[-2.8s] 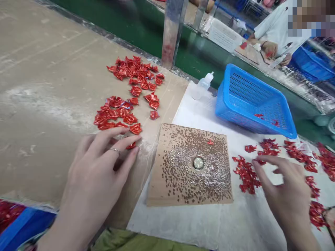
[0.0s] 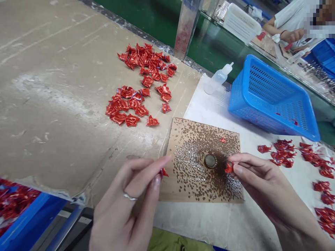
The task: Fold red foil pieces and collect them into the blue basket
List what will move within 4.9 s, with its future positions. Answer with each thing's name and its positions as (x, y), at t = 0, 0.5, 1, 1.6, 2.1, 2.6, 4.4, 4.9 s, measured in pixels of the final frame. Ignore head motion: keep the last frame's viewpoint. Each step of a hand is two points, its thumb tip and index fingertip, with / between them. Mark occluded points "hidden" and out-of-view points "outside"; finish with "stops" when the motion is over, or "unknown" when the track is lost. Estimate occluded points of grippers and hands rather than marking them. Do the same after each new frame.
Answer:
large red foil piece: (163, 172) (201, 181) (200, 180) (205, 178) (260, 145) (256, 147) stops
small red foil piece: (229, 167) (223, 178) (211, 179) (212, 182) hidden hidden hidden hidden
large red foil piece: (152, 122) (152, 122) (152, 122) (152, 122) (152, 122) (155, 125) (153, 154) (159, 162)
left hand: (155, 182)/(173, 160) (197, 184)/(206, 174) (195, 183)/(203, 176) (201, 192)/(214, 192) (177, 159)/(177, 147) (150, 140)/(152, 127) (151, 159)/(158, 149) (156, 164)/(153, 151)
right hand: (230, 164)/(225, 161) (227, 179)/(228, 173) (213, 183)/(214, 174) (216, 184)/(215, 182) (262, 147)/(265, 145) (267, 154)/(257, 156) (253, 155)/(247, 152) (245, 160)/(243, 152)

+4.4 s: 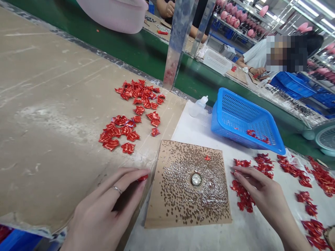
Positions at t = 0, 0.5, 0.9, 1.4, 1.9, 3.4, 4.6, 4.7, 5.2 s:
large red foil piece: (142, 178) (147, 186) (144, 188) (145, 186) (149, 186) (181, 199) (192, 196) (192, 195) (244, 169)
small red foil piece: hidden (228, 175) (203, 180) (199, 178) (203, 181) (210, 190) (197, 198) (198, 197) hidden
left hand: (140, 184)/(147, 174) (145, 189)/(142, 176) (142, 196)/(145, 181) (140, 194)/(148, 181) (146, 195)/(150, 180) (177, 205)/(185, 193) (186, 208)/(197, 207) (190, 208)/(201, 202) (154, 170)/(153, 156)
right hand: (234, 172)/(232, 169) (226, 178)/(226, 170) (203, 181)/(201, 174) (205, 178)/(198, 174) (205, 181)/(202, 175) (211, 188)/(208, 182) (199, 202)/(198, 196) (200, 200)/(199, 196) (249, 169)/(249, 168)

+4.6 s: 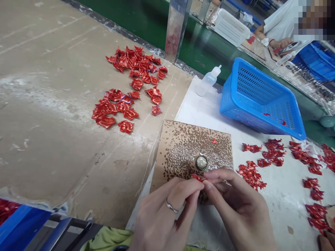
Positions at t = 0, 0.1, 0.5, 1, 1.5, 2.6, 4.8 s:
large red foil piece: (196, 178) (197, 177) (253, 153) stops
large red foil piece: (126, 127) (126, 127) (126, 127) (131, 138) (135, 169) (126, 180) hidden
small red foil piece: hidden hidden hidden hidden hidden (224, 160) (230, 138)
large red foil piece: (106, 122) (106, 122) (106, 122) (116, 129) (119, 139) stops
left hand: (189, 190)/(202, 190) (194, 190)/(206, 185) (154, 149)/(152, 135) (130, 153)/(146, 136) (136, 173)/(142, 163) (113, 187)/(119, 172) unknown
right hand: (204, 184)/(203, 179) (205, 183)/(204, 178) (259, 153)/(258, 153) (246, 175)/(239, 170) (249, 173)/(242, 168) (227, 162)/(224, 156) (234, 138)/(237, 135)

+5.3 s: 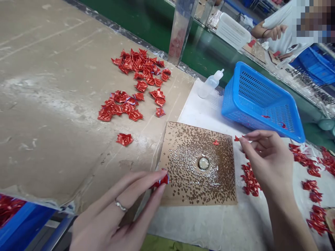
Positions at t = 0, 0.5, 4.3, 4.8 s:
large red foil piece: (162, 181) (195, 183) hidden hidden
small red foil piece: (238, 139) (213, 183) hidden hidden
left hand: (158, 187)/(163, 175) (189, 189)/(194, 187) unknown
right hand: (239, 138)/(246, 137) (217, 183)/(225, 186) (215, 163)/(209, 159) (212, 162)/(204, 159)

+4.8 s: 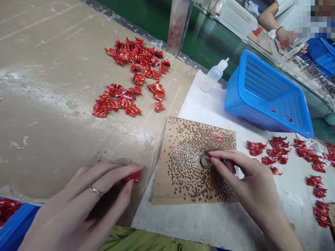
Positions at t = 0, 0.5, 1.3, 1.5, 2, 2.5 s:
large red foil piece: hidden (161, 176) (184, 182) (182, 181) (199, 190) (217, 193)
small red foil piece: (209, 159) (224, 169) (247, 187) (241, 188) (257, 191) (229, 198)
right hand: (215, 159)/(207, 156) (224, 167)/(222, 161) (252, 191)/(253, 188) (248, 194)/(249, 192) (266, 194)/(269, 196) (233, 199)/(245, 203)

